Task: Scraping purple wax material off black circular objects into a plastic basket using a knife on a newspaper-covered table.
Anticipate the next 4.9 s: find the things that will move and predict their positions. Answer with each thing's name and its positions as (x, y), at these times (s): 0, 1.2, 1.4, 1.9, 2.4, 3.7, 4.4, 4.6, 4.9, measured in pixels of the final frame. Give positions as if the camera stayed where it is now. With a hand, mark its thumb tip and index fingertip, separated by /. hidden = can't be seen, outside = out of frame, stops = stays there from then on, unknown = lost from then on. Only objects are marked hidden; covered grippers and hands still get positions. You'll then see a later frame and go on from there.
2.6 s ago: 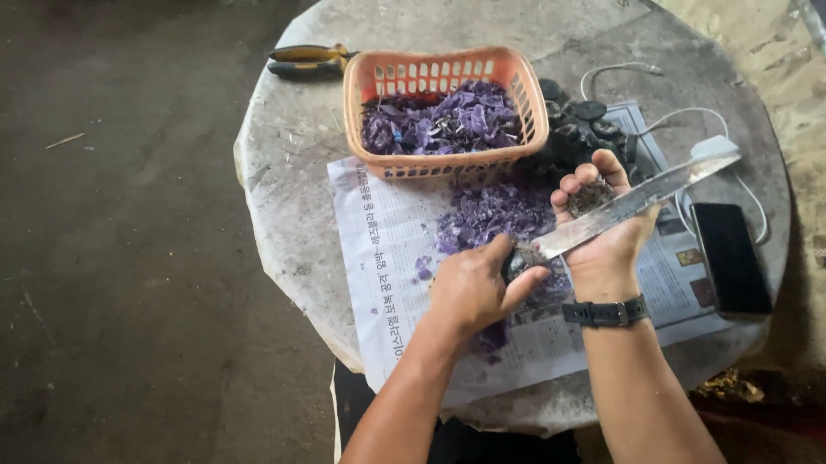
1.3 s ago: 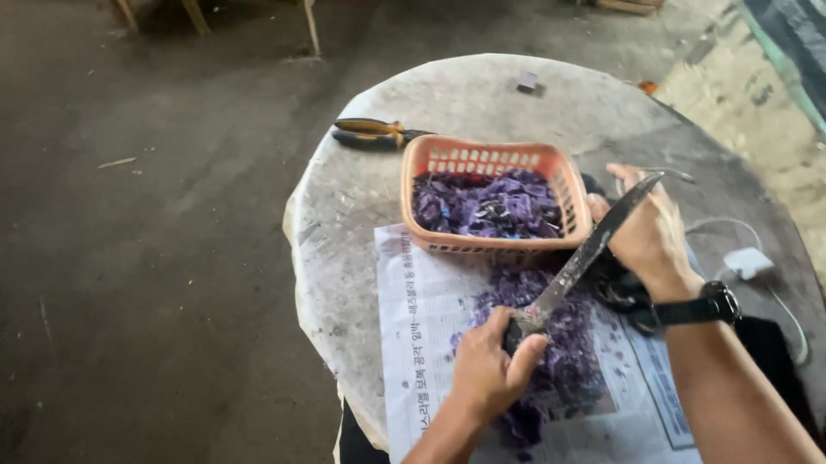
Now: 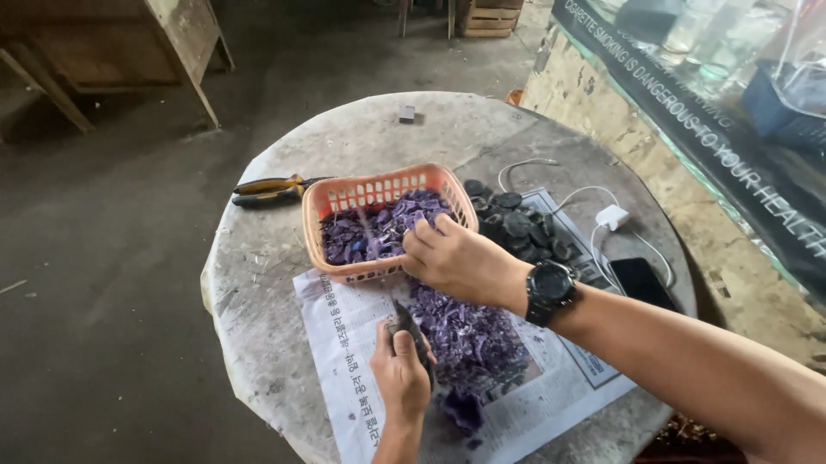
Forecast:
large knife with dark handle: (399, 313) (506, 283) (509, 282) (517, 284) (483, 279) (505, 275) (516, 288) (528, 291) (523, 286)
black disc with purple wax: hidden (484, 283) (485, 286) (508, 276) (502, 278) (491, 281) (501, 286) (508, 288) (511, 285)
left hand: (400, 331)/(415, 339) (474, 344)/(451, 340) (478, 342)/(450, 342) (488, 347)/(460, 340) (460, 343)/(449, 311) (474, 338)/(461, 324) (482, 346)/(461, 330) (487, 349)/(465, 339) (493, 346)/(464, 335)
right hand: (418, 264)/(413, 254) (532, 265)/(486, 271) (530, 264)/(488, 269) (549, 259)/(505, 259) (518, 261)/(487, 244) (541, 266)/(486, 259) (561, 263)/(490, 273) (568, 285)/(495, 276) (560, 262)/(510, 280)

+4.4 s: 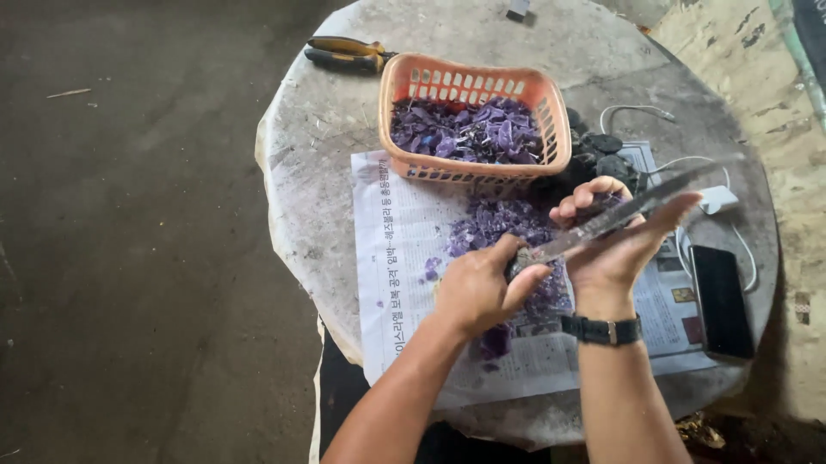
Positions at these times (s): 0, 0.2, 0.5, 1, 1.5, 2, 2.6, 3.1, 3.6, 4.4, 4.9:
large knife with dark handle: (604, 223) (616, 230) (612, 223) (599, 226) (613, 229) (607, 231) (613, 226) (574, 217) (597, 205) (597, 205) (616, 226)
black disc with purple wax: (603, 210) (613, 213) (613, 213) (610, 220) (622, 212) (615, 214) (616, 225) (603, 206) (588, 190) (598, 203) (604, 205)
right hand: (696, 201)/(595, 192) (699, 226)/(599, 198) (694, 200)/(610, 208) (700, 213)/(603, 184) (722, 226)/(619, 200) (699, 198)/(616, 207) (705, 196)/(626, 197) (652, 183)/(598, 181) (630, 175)/(577, 154) (657, 178)/(596, 182) (714, 207)/(600, 188)

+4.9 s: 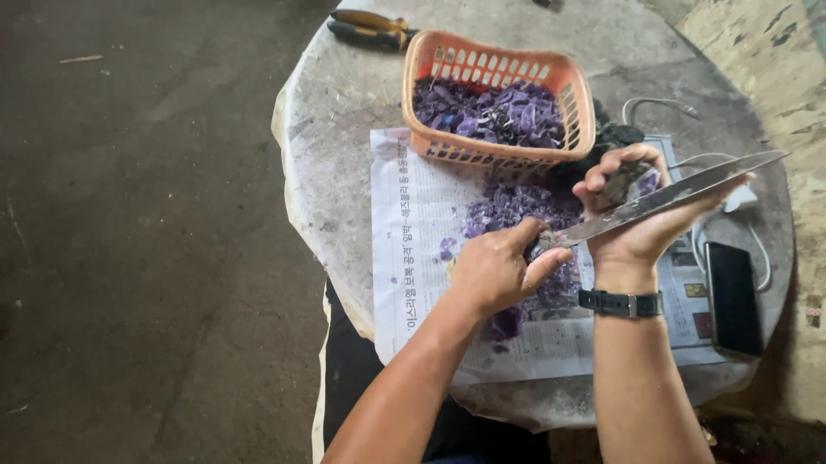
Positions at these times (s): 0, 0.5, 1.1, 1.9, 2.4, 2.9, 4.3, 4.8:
large knife with dark handle: (639, 209) (625, 201) (623, 198) (631, 210) (632, 195) (632, 192) (606, 181) (595, 176)
black disc with purple wax: (631, 183) (624, 182) (636, 184) (637, 186) (632, 180) (637, 185) (593, 196) (594, 186)
left hand: (565, 257)/(535, 236) (561, 246)/(532, 234) (574, 247)/(532, 235) (567, 249)/(533, 237) (568, 247)/(533, 233) (571, 242)/(532, 228) (551, 236)/(530, 219) (545, 220)/(532, 222)
right hand: (747, 187)/(628, 167) (708, 170)/(623, 168) (712, 167)/(637, 171) (743, 191)/(639, 175) (728, 170)/(636, 174) (730, 165)/(626, 173) (636, 161)/(583, 163) (614, 173)/(580, 148)

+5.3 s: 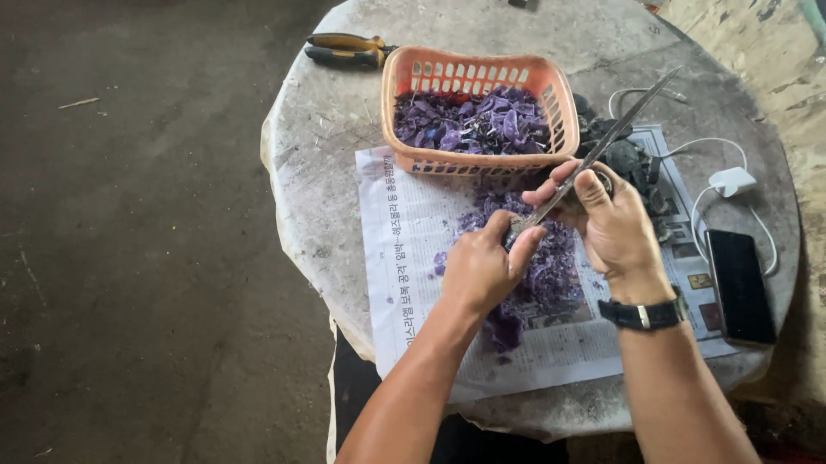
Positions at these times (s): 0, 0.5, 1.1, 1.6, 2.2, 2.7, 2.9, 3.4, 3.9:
large knife with dark handle: (581, 168) (564, 167) (623, 211) (605, 196) (595, 206) (612, 225) (619, 237) (627, 221) (590, 211)
black disc with purple wax: (591, 189) (601, 213) (600, 209) (630, 215) (592, 227) (611, 220) (613, 220) (617, 220) (605, 222)
left hand: (538, 232)/(517, 229) (530, 224)/(514, 219) (555, 262)/(536, 240) (546, 254)/(535, 241) (549, 253)/(534, 239) (559, 270)/(537, 248) (564, 278)/(540, 253) (559, 272)/(536, 248) (547, 257)/(533, 239)
right hand: (581, 169)/(556, 171) (612, 178)/(591, 183) (624, 222)/(589, 181) (667, 203)/(606, 185) (631, 219)/(590, 189) (649, 213)/(602, 184) (648, 215)/(604, 183) (653, 215)/(611, 183) (656, 212)/(599, 189)

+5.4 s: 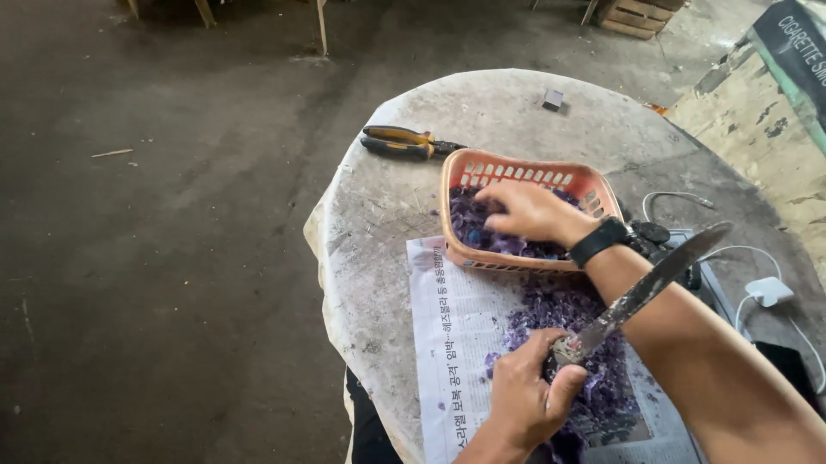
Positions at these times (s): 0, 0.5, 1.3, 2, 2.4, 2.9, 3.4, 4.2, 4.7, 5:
large knife with dark handle: (626, 305) (647, 317) (663, 322) (665, 328) (641, 323) (663, 327) (684, 350) (627, 380) (666, 388) (665, 379)
black disc with purple wax: hidden hidden hidden (589, 238) (655, 310) (695, 311) (748, 356) (635, 382) (644, 376) (695, 384)
left hand: (578, 367)/(572, 345) (588, 375)/(576, 341) (592, 379)/(580, 337) (605, 390)/(588, 344) (601, 384)/(586, 345) (612, 379)/(587, 358) (628, 392)/(588, 371) (605, 442)/(547, 438) (628, 456)/(572, 433) (624, 437)/(570, 413)
right hand: (491, 223)/(477, 199) (473, 206)/(471, 177) (486, 217)/(475, 204) (606, 229)/(592, 215) (706, 294)/(639, 277) (800, 319)/(693, 278) outside/(741, 332) (679, 369)/(609, 332) (723, 369)/(627, 332) (768, 378)/(680, 364)

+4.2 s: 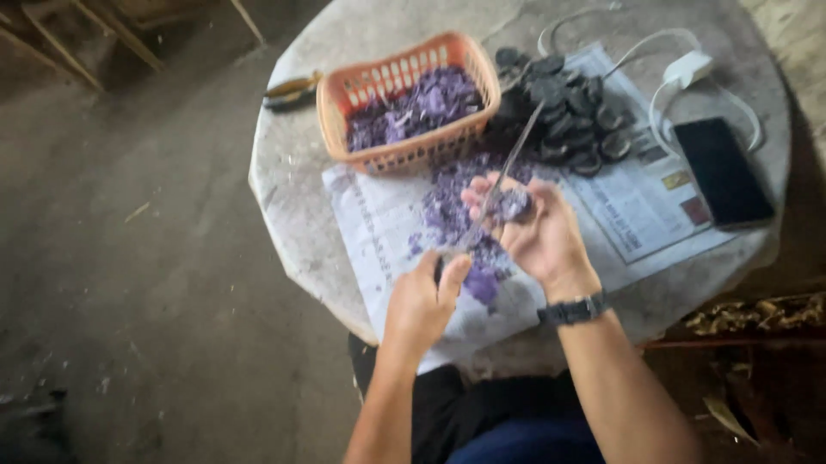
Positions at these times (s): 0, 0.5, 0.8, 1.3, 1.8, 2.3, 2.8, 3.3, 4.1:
large knife with dark handle: (487, 204) (528, 197) (533, 191) (517, 178) (539, 192) (538, 187) (495, 175) (514, 176) (525, 174)
black disc with purple wax: (511, 205) (512, 196) (529, 181) (522, 190) (525, 185) (524, 187) (489, 175) (504, 168) (511, 164)
left hand: (466, 256)/(449, 275) (499, 262)/(473, 266) (502, 250)/(474, 253) (492, 237)/(463, 245) (505, 239)/(480, 251) (503, 241)/(471, 247) (477, 233)/(452, 240) (478, 240)/(454, 237) (491, 235)/(465, 239)
right hand: (530, 177)/(487, 173) (568, 160)/(491, 166) (575, 149)/(520, 172) (573, 147)/(499, 155) (586, 147)/(517, 171) (580, 151)/(517, 173) (509, 158)/(482, 140) (557, 141)/(493, 139) (550, 135)/(510, 147)

